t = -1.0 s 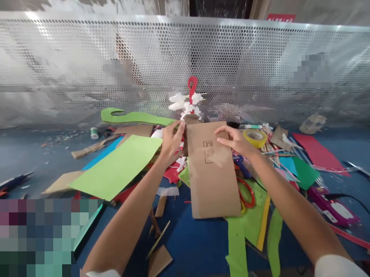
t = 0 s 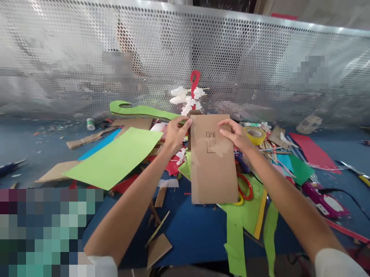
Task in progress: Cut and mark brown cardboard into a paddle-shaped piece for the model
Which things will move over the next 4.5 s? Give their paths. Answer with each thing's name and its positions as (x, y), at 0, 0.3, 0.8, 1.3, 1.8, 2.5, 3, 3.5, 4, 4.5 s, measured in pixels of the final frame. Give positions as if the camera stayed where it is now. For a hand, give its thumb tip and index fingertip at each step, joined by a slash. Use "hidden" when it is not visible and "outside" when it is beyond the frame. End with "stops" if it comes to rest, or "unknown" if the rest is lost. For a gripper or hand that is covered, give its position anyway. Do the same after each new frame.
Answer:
brown cardboard sheet with printed mark: (213, 159) (213, 160) (213, 160) (214, 160) (214, 161) (209, 158) (206, 157) (204, 156) (204, 154) hidden
cardboard model with long green hooked neck: (159, 114) (158, 113) (158, 113) (159, 114) (159, 113) (155, 114) (151, 113) (149, 114) (150, 113) hidden
left hand: (193, 118)/(192, 122) (192, 118)/(191, 120) (192, 118)/(191, 120) (193, 120)/(190, 120) (193, 121)/(190, 120) (189, 121)/(185, 119) (187, 120)/(182, 117) (185, 120)/(180, 117) (184, 120)/(180, 117) unknown
right hand: (220, 131)/(219, 127) (219, 131)/(219, 126) (219, 130)/(219, 126) (219, 131)/(218, 126) (223, 126)/(222, 116) (242, 144)/(239, 144) (246, 141)/(243, 141) (237, 142)/(232, 141) (228, 159)/(227, 154) (241, 152)/(238, 143)

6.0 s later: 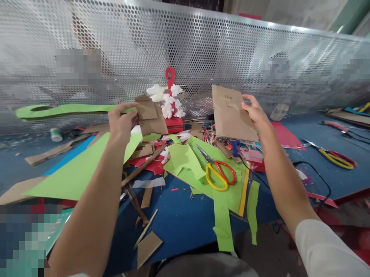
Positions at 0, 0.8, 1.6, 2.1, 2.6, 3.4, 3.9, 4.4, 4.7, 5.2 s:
brown cardboard sheet with printed mark: (234, 114) (212, 161) stops
cardboard model with long green hooked neck: (98, 109) (109, 107) hidden hidden (120, 106) (122, 106) (122, 105) (123, 106) stops
notched light green paper scrap: (187, 159) (187, 159) (170, 166) (167, 166) stops
left hand: (138, 114)/(138, 105) (146, 113)/(147, 107) unknown
right hand: (239, 104)/(239, 99) (214, 146)/(210, 140) (188, 153)/(175, 161) (180, 146)/(172, 150) (208, 124)/(202, 125) (208, 124)/(203, 127) (206, 120)/(200, 119) (205, 117)/(200, 115) (205, 114)/(202, 115) (207, 122)/(204, 121)

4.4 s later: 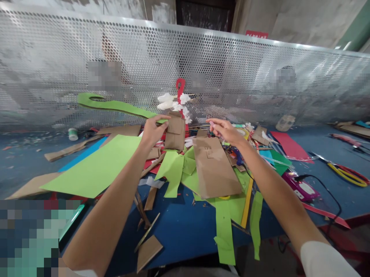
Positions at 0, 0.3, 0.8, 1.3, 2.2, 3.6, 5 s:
pink pen: (212, 125) (214, 125) (212, 127) (210, 129) (214, 131) (221, 127) (218, 126)
right hand: (211, 125)/(206, 123) (211, 122)/(208, 123) (212, 130)/(209, 128) (213, 134)/(206, 132) (209, 128)/(205, 123) (222, 127)/(212, 116) (216, 126)/(209, 109)

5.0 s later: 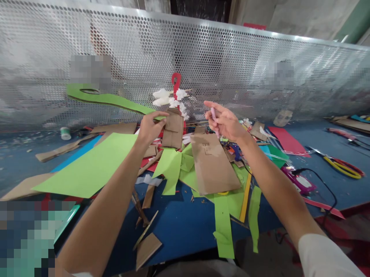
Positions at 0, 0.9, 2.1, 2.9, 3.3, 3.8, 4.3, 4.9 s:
brown cardboard sheet with printed mark: (214, 164) (214, 164) (214, 163) (217, 165) (204, 154) (196, 151) stops
cardboard model with long green hooked neck: (131, 106) (132, 106) (134, 107) (126, 106) (138, 106) (136, 105) (130, 103) (128, 101)
pink pen: (215, 122) (215, 122) hidden hidden (222, 132) (220, 130) (219, 128) (217, 129)
left hand: (165, 120)/(169, 116) (166, 121)/(169, 117) (167, 121)/(171, 118) (156, 114)/(161, 109) (168, 119)/(173, 117) (175, 113)/(176, 118) (174, 113)/(174, 113) (174, 111)/(173, 114)
right hand: (214, 122)/(206, 103) (212, 123)/(205, 105) (209, 135)/(211, 133) (203, 125)/(208, 126) (206, 113)/(210, 115) (206, 105)/(207, 110) (206, 112)/(208, 111) (204, 111)/(206, 111)

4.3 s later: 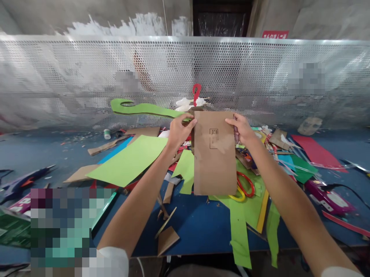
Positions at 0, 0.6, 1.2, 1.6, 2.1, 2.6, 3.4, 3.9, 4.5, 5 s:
left hand: (195, 120)/(194, 120) (195, 118)/(194, 120) (197, 120)/(194, 119) (197, 121)/(194, 117) (198, 119)/(193, 109) (195, 120)/(194, 112) stops

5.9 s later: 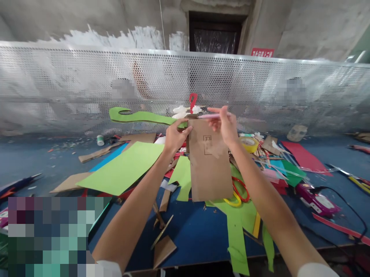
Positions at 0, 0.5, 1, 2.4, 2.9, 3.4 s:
pink pen: (214, 115) (213, 118) (211, 120) stops
right hand: (222, 104)/(207, 110) (207, 117)/(206, 117) (207, 120)/(207, 120) (206, 122)/(207, 123) stops

